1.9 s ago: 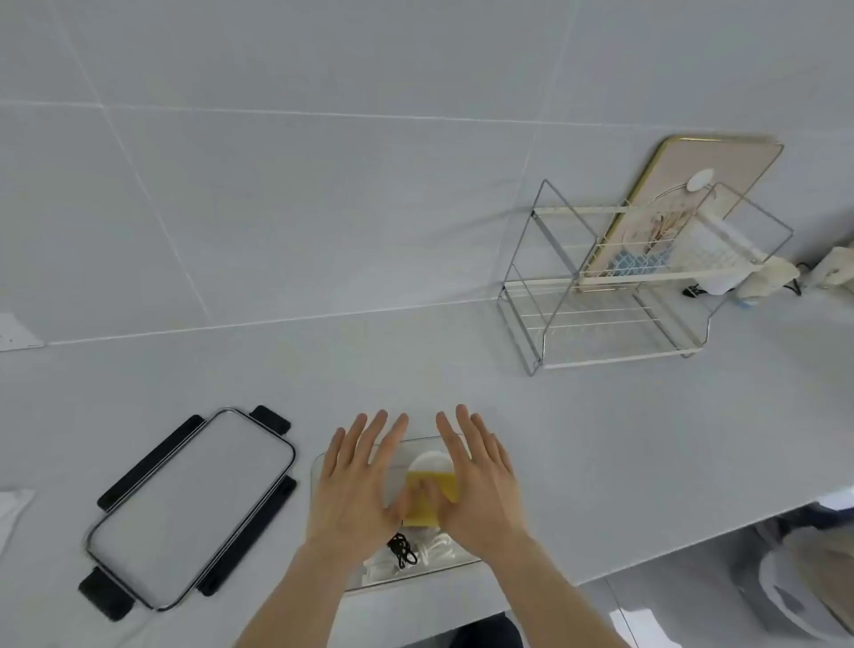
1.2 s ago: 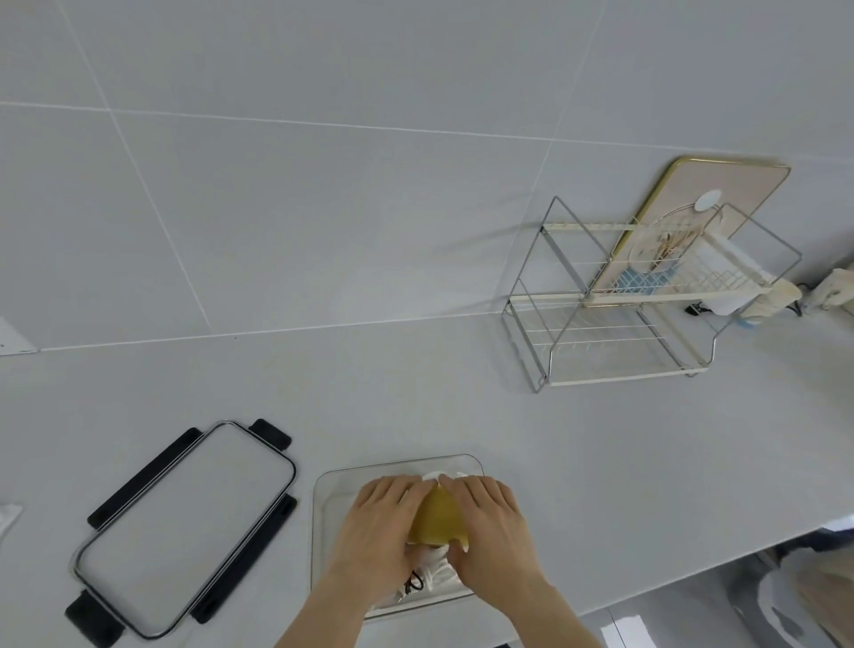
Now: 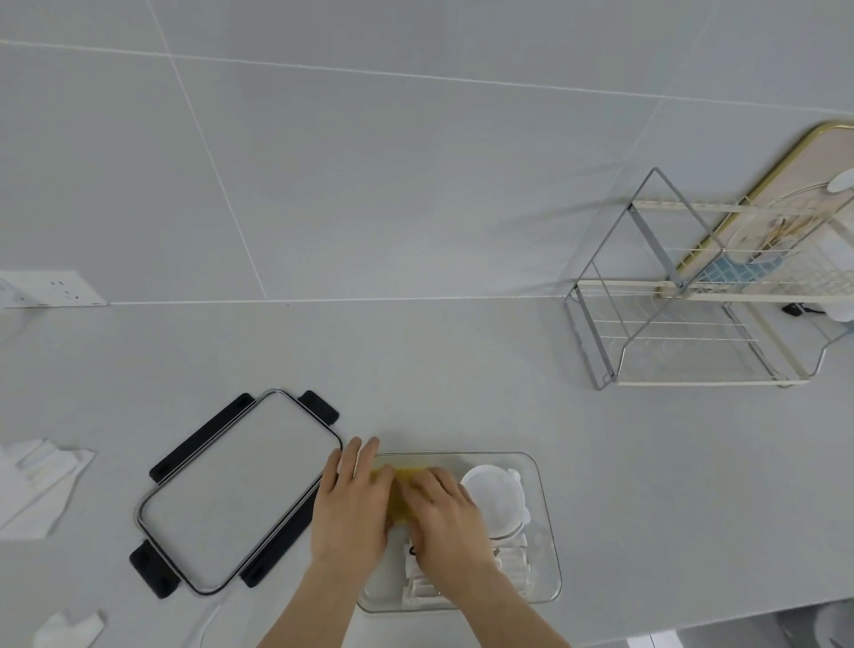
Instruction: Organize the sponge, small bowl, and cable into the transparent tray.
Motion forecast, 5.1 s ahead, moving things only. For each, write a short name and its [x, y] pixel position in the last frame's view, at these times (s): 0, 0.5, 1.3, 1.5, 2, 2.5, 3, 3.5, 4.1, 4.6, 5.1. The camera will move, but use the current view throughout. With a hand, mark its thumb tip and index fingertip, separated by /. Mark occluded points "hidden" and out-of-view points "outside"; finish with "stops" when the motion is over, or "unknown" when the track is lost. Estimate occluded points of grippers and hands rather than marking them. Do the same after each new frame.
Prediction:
yellow sponge: [400, 492] [406, 491] [406, 491] [406, 491] [405, 497] [415, 499] [423, 496] [399, 492] [405, 497] [417, 495] [406, 495]
black cable: [448, 577] [449, 570] [430, 573] [426, 573] [423, 563] [436, 574] [436, 574] [436, 574] [436, 574] [436, 574] [437, 565]
white cable: [485, 610] [485, 610] [460, 591] [463, 586] [438, 569] [392, 589] [416, 585] [416, 585] [416, 585] [416, 585] [425, 582]
left hand: [377, 531]/[380, 494] [426, 540]/[453, 521] [416, 559]/[412, 540] [397, 544]/[405, 527] [372, 548]/[391, 546] [372, 534]/[406, 510] [403, 549]/[428, 518] [444, 542]/[456, 517] [419, 537]/[450, 509] [385, 527]/[423, 493] [406, 558]/[428, 531]
right hand: [421, 536]/[400, 497] [473, 535]/[456, 527] [493, 571]/[462, 550] [494, 571]/[464, 552] [459, 562]/[448, 546] [427, 562]/[402, 562] [480, 540]/[479, 494] [503, 535]/[484, 501] [494, 536]/[477, 497] [501, 537]/[479, 502] [459, 562]/[439, 553]

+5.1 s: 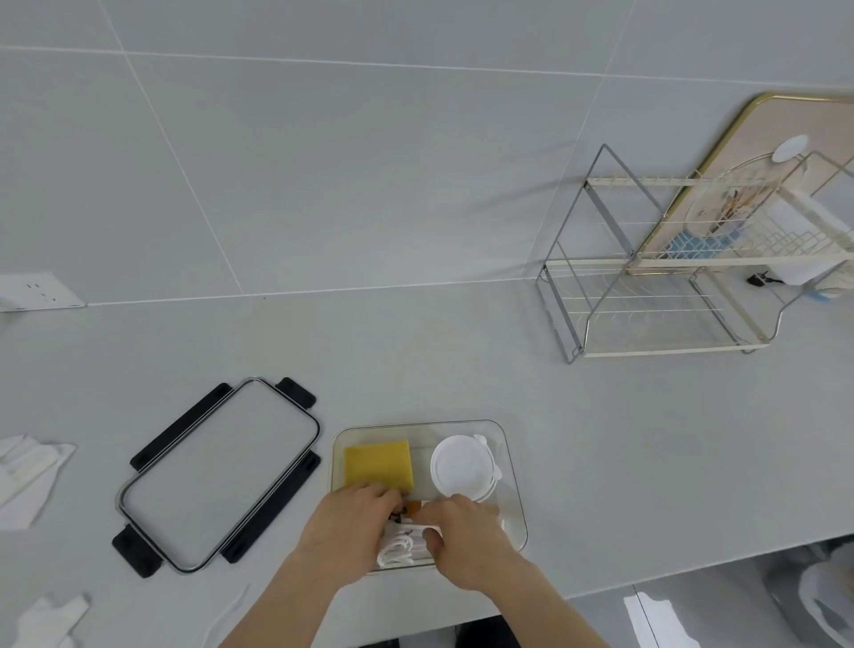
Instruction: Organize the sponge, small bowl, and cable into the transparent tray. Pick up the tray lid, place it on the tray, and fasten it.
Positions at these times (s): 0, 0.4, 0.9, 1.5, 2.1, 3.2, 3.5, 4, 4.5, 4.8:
yellow sponge: [379, 466] [379, 466] [379, 466] [377, 429] [379, 410] stops
black cable: [396, 516] [393, 520] [371, 523] [376, 476] [379, 457] stops
white cable: [399, 546] [397, 549] [377, 551] [381, 502] [386, 482] stops
small white bowl: [464, 466] [464, 466] [464, 466] [456, 431] [455, 412] stops
transparent tray: [428, 494] [428, 494] [419, 495] [419, 450] [422, 432] stops
clear lid with black clasps: [219, 474] [219, 474] [219, 474] [219, 474] [219, 474] [232, 467] [230, 464] [229, 318] [409, 362] [434, 404]
wooden brush with orange bristles: [440, 508] [440, 508] [440, 508] [435, 456] [428, 432] stops
bunch of white wrapped straws: [446, 534] [446, 534] [446, 534] [439, 482] [436, 460] stops
left hand: [379, 525]/[401, 499] [380, 522]/[397, 500] [350, 476]/[349, 434] [336, 413]/[328, 402] [117, 434]/[118, 434] [151, 528]/[167, 526] [126, 541]/[139, 511] [115, 365]/[126, 337] [319, 347]/[312, 324] [346, 411]/[343, 366]
right hand: [431, 526]/[412, 519] [428, 532]/[426, 544] [476, 439]/[478, 416] [482, 404]/[497, 397] [287, 357]/[288, 336] [299, 396]/[304, 371] [307, 391]/[307, 379] [351, 289]/[339, 284] [485, 346]/[489, 345] [506, 389]/[512, 369]

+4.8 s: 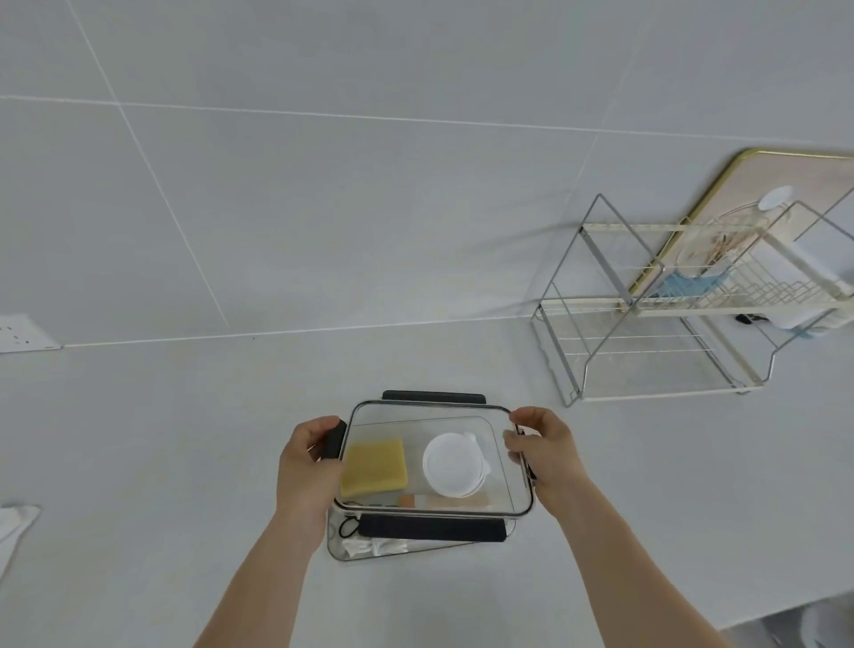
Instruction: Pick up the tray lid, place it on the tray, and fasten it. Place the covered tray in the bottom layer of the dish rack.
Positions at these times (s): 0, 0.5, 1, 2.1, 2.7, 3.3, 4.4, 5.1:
yellow sponge: [374, 466] [374, 466] [374, 466] [374, 466] hidden hidden [380, 439] [391, 329]
black cable: [360, 518] [360, 518] [360, 518] [360, 518] [360, 518] [360, 518] [374, 489] [380, 382]
white cable: [376, 546] [376, 546] [376, 546] [376, 546] [376, 546] [376, 546] [385, 512] hidden
small white bowl: [455, 464] [455, 464] [455, 464] [455, 464] [455, 464] [455, 464] [460, 439] [495, 331]
transparent tray: [422, 490] [422, 490] [422, 490] [422, 490] [422, 490] [422, 490] [422, 464] [445, 355]
clear lid with black clasps: [432, 461] [424, 484] [420, 485] [418, 485] [417, 482] [417, 481] [424, 458] [449, 342]
wooden brush with orange bristles: [440, 501] [440, 501] [440, 501] [440, 501] [440, 501] [440, 501] [450, 472] [488, 384]
bunch of white wrapped straws: [435, 524] [435, 524] [435, 524] [435, 524] [435, 524] [435, 524] [455, 498] hidden
left hand: [340, 471]/[338, 421] [322, 479]/[315, 449] [319, 473]/[309, 457] [357, 463]/[331, 427] [402, 428]/[402, 409] [402, 427]/[403, 414] [372, 457]/[335, 410] [369, 353]/[330, 307]
right hand: [507, 443]/[513, 421] [509, 453]/[511, 428] [503, 454]/[506, 429] [448, 460]/[487, 411] [400, 577]/[407, 461] [401, 568]/[407, 460] [481, 446]/[500, 416] [540, 346]/[558, 321]

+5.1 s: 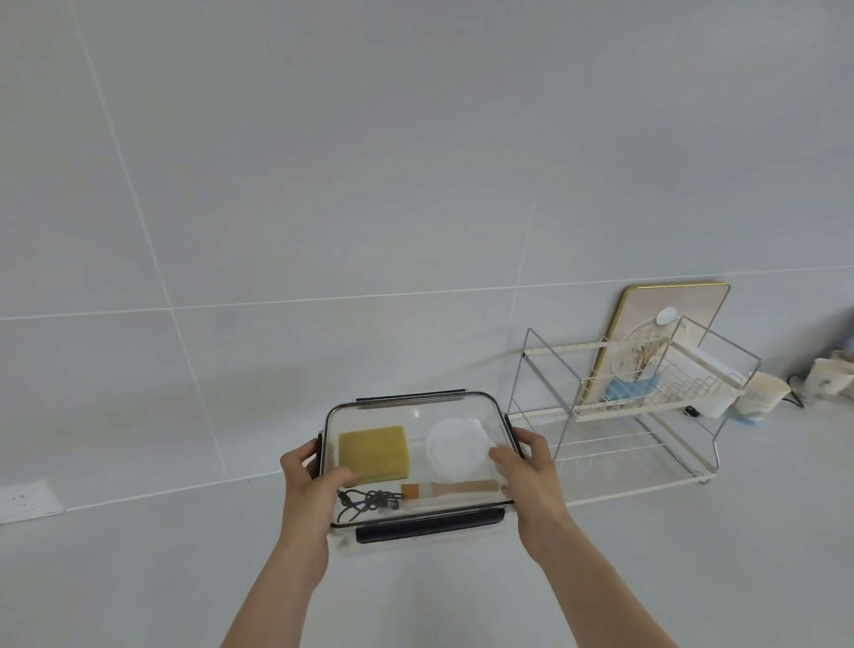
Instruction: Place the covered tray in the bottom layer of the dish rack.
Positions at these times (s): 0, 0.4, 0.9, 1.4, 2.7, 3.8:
yellow sponge: [374, 454] [484, 474] [612, 484] [614, 462] [586, 421] [582, 408]
black cable: [367, 502] [482, 521] [620, 524] [628, 494] hidden hidden
small white bowl: [458, 448] [568, 483] [683, 490] [667, 457] [633, 410] [622, 401]
transparent tray: [418, 472] [531, 498] [659, 503] [650, 469] [617, 426] [603, 413]
clear lid with black clasps: [418, 460] [533, 486] [663, 492] [653, 461] [618, 419] [601, 408]
wooden brush with orange bristles: [447, 489] [569, 519] [719, 504] [713, 460] hidden hidden
left hand: [356, 475]/[325, 442] [475, 490]/[443, 456] [615, 500]/[576, 468] [619, 470]/[577, 453] [628, 461]/[610, 426] [624, 449]/[602, 416]
right hand: [492, 455]/[504, 433] [610, 493]/[620, 474] [728, 500]/[729, 485] [695, 461]/[694, 447] [636, 460]/[620, 422] [625, 441]/[619, 406]

